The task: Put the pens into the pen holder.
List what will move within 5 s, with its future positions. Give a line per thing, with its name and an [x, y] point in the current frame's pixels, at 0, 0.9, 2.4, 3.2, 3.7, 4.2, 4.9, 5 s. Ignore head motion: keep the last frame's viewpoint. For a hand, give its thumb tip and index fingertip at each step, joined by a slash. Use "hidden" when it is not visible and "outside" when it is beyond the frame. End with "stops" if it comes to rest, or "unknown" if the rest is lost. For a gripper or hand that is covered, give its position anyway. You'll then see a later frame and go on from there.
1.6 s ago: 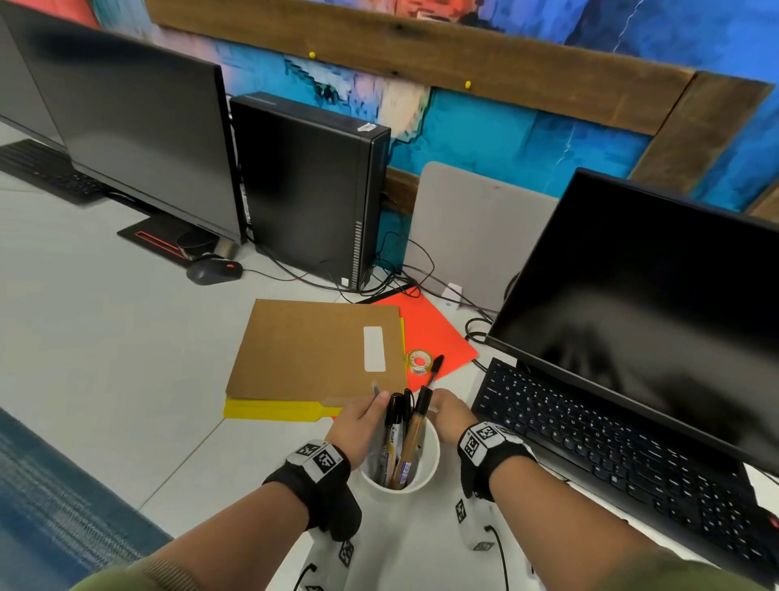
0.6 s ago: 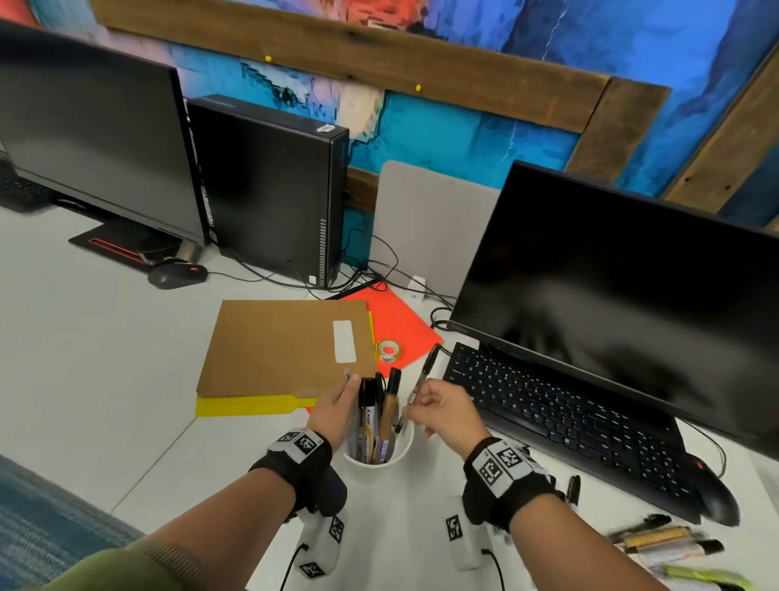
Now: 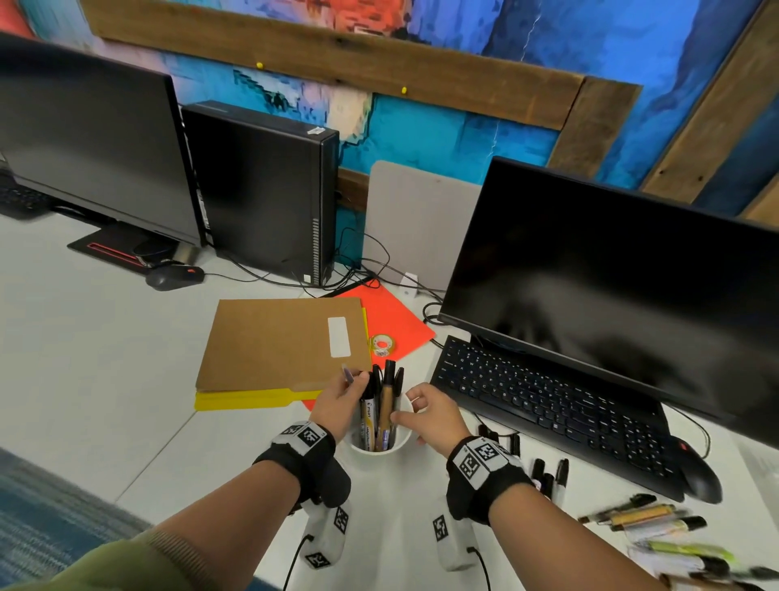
white marker with black cap: hidden [497, 477] [385, 377] [364, 406] hidden hidden hidden hidden
white marker with black cap: hidden [520, 482] [430, 380] [395, 404] stops
white marker with black cap: hidden [528, 476] [528, 476] [528, 476] [528, 476] [528, 476] [506, 442] [503, 437]
striped white marker with black cap: hidden [548, 500] [548, 500] [548, 500] [548, 500] [548, 500] [555, 487] [555, 481]
left hand: [372, 370]/[369, 375] [477, 440]/[479, 431] [389, 389]/[377, 325] [364, 416]/[366, 371] [457, 414]/[459, 399] [515, 464]/[512, 435] [479, 460]/[487, 430] [478, 452]/[486, 411]
right hand: [393, 411]/[404, 398] [550, 474]/[541, 474] [430, 379]/[444, 330] [398, 398]/[398, 356] [482, 417]/[476, 404] [536, 462]/[536, 445] [530, 456]/[521, 442] [524, 448]/[515, 433]

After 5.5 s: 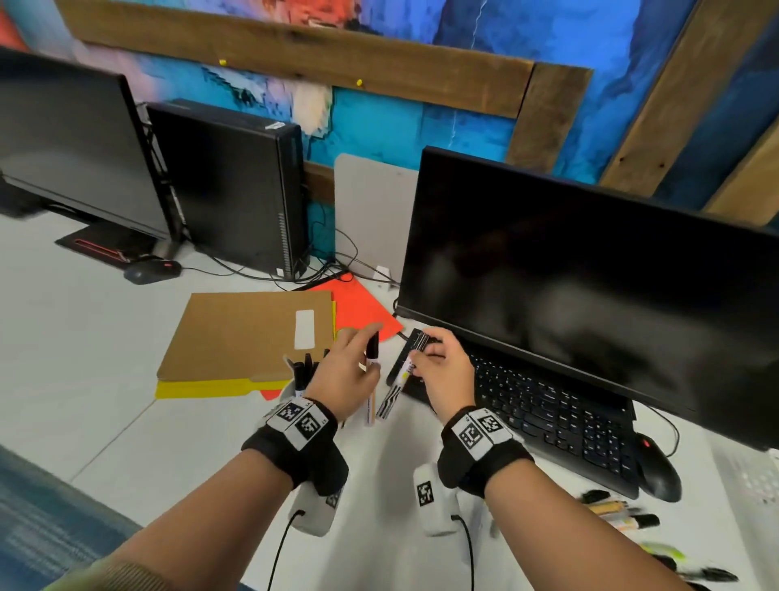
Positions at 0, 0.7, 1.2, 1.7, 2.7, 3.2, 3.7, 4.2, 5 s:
white pen holder cup: [290, 395] [290, 395] [290, 395] [290, 395] [290, 395] [290, 395] [290, 395] [297, 425] [359, 443]
white marker with black cap: [371, 378] [310, 397] hidden hidden hidden hidden hidden hidden hidden
striped white marker with black cap: [400, 373] [331, 397] hidden hidden hidden hidden hidden hidden hidden
white marker with black cap: [491, 510] [491, 510] [491, 510] [491, 510] [420, 439] [309, 375] [290, 395] hidden hidden
white marker with black cap: [501, 490] [501, 490] [501, 490] [501, 490] [460, 445] [346, 374] [302, 395] hidden hidden
left hand: [376, 361]/[381, 320] [316, 413]/[321, 374] [360, 387]/[364, 364] [472, 453]/[482, 440] [422, 413]/[428, 366] [328, 373]/[331, 332] [316, 402]/[320, 371] [283, 436]/[271, 368] [377, 481]/[370, 405]
right hand: [413, 354]/[418, 334] [347, 388]/[342, 366] [395, 392]/[386, 379] [513, 447]/[505, 438] [450, 428]/[453, 394] [376, 358]/[383, 323] [348, 396]/[337, 358] [341, 397]/[334, 408] [407, 411]/[393, 416]

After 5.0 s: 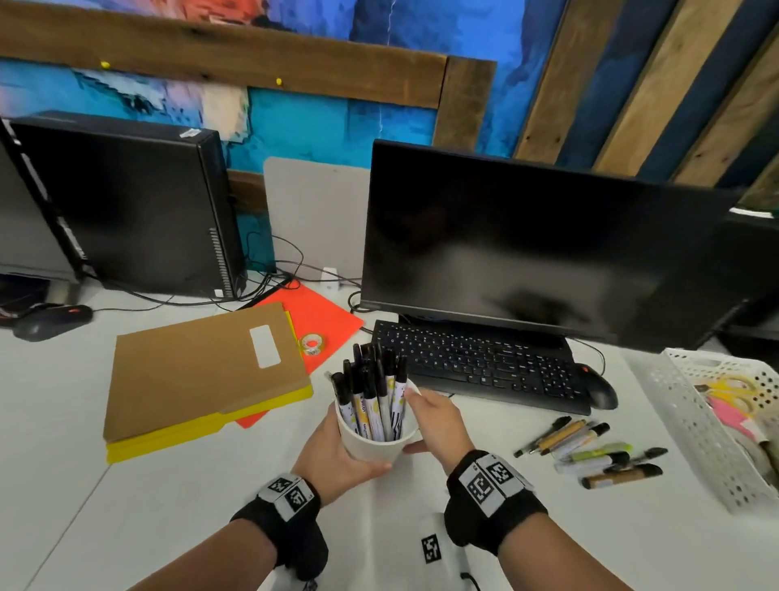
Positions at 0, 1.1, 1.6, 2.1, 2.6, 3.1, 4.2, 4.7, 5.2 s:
white pen holder cup: [377, 433] [746, 541] outside outside outside stops
gold marker with black cap: [621, 476] [621, 476] [621, 476] [621, 476] [621, 476] [621, 476] [634, 485] [746, 491] outside
white marker with black cap: [581, 441] [581, 441] [581, 441] [581, 441] [581, 441] [581, 441] [603, 436] [681, 433] outside
left hand: [395, 466]/[366, 399] [744, 579]/[691, 478] outside outside outside [672, 480]/[668, 470] [594, 431]/[582, 431] [677, 443]/[667, 434] outside
right hand: [406, 393]/[393, 401] [761, 505]/[756, 522] outside outside outside outside [677, 497]/[659, 486] [766, 491]/[777, 483] outside

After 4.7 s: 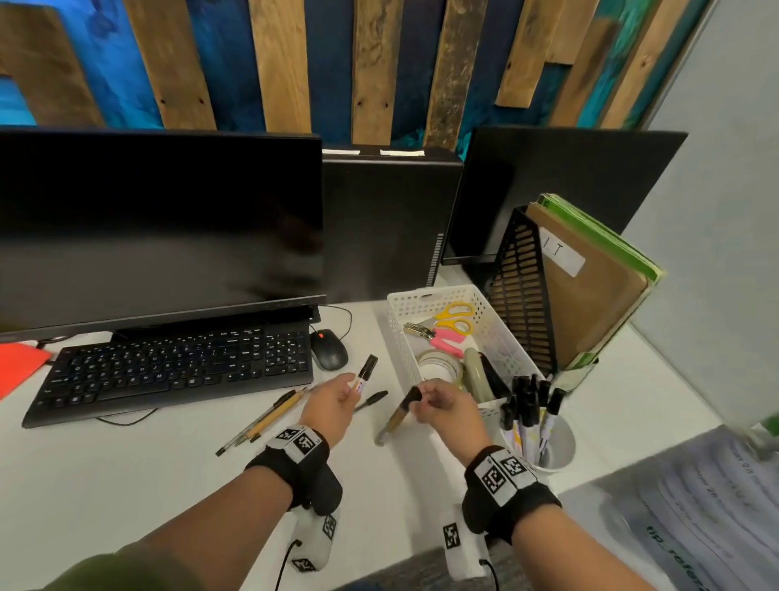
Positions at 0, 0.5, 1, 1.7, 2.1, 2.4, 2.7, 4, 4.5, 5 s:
gold marker with black cap: [398, 416] [547, 398] [555, 426] [550, 427] stops
white marker with black cap: [362, 377] [484, 374] [536, 425] hidden hidden hidden hidden hidden hidden hidden
green pen and white marker: [309, 426] [309, 426] [309, 426] [309, 426] [309, 426] [309, 426] [331, 407] [406, 385] [526, 383] [541, 414]
black ballpoint pen: [370, 401] [370, 401] [370, 401] [370, 401] [370, 401] [370, 401] [350, 410] [440, 383] [573, 401] [572, 426]
left hand: [355, 388]/[357, 381] [493, 381]/[476, 325] [539, 427]/[546, 389] [478, 390]/[468, 364] [366, 393]/[360, 380] [317, 397]/[318, 381] [319, 407]/[325, 393] [414, 386]/[413, 376] [540, 378]/[534, 358] [556, 421]/[553, 394]
right hand: [412, 410]/[411, 401] [563, 371]/[566, 370] [566, 407]/[569, 403] [511, 376]/[507, 370] [397, 414]/[388, 402] [379, 412]/[375, 390] [382, 414]/[369, 386] [447, 360]/[449, 365] [573, 369]/[577, 381] [564, 408]/[568, 404]

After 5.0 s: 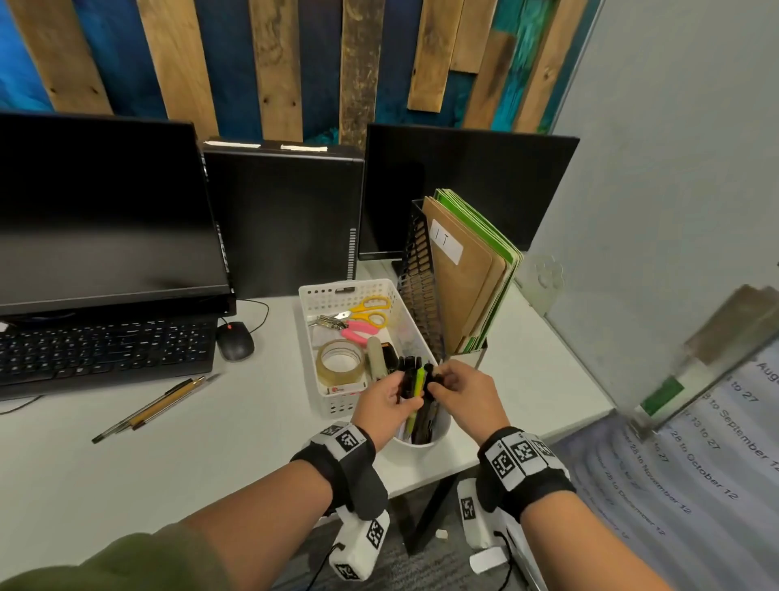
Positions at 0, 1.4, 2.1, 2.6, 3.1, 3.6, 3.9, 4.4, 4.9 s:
green pen and white marker: [414, 392] [448, 427] stops
clear pen with black cap: [136, 414] [136, 414] [173, 391] [180, 393] [189, 392] [257, 388] [328, 366] [401, 391] hidden
gold pen: [152, 403] [152, 403] [152, 403] [178, 411] [244, 381] [300, 412] [372, 360] [420, 395] hidden
left hand: [422, 397]/[423, 373] [217, 384]/[220, 372] [163, 397]/[162, 399] [180, 403]/[168, 403] [194, 398]/[181, 400] [259, 381]/[259, 343] [339, 359]/[331, 306] [403, 389]/[405, 348] [395, 399]/[401, 362]
right hand: [431, 385]/[432, 381] [263, 373]/[256, 362] [202, 392]/[199, 375] [203, 392]/[214, 391] [251, 402]/[260, 391] [299, 368]/[289, 366] [374, 327]/[365, 329] [415, 377]/[410, 369] [415, 372]/[407, 344]

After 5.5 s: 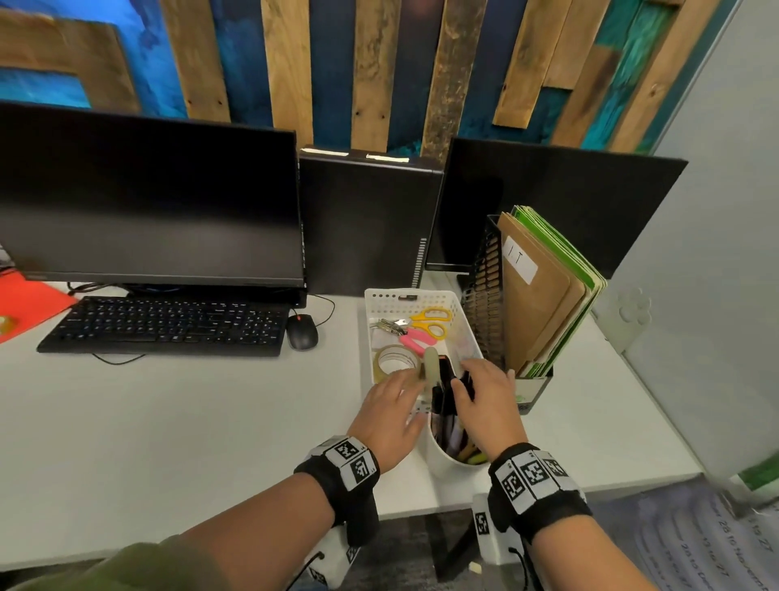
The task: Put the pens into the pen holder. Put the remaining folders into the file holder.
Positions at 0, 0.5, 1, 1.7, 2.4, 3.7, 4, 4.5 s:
small tape roll: outside outside outside outside outside outside outside [19, 345]
left hand: [425, 408]/[428, 372] [317, 390]/[320, 382] [141, 377]/[146, 376] outside outside outside outside outside
right hand: [456, 379]/[456, 362] [366, 376]/[356, 373] [213, 368]/[207, 368] [37, 360]/[48, 356] [22, 372]/[28, 366] outside outside outside/[25, 345]

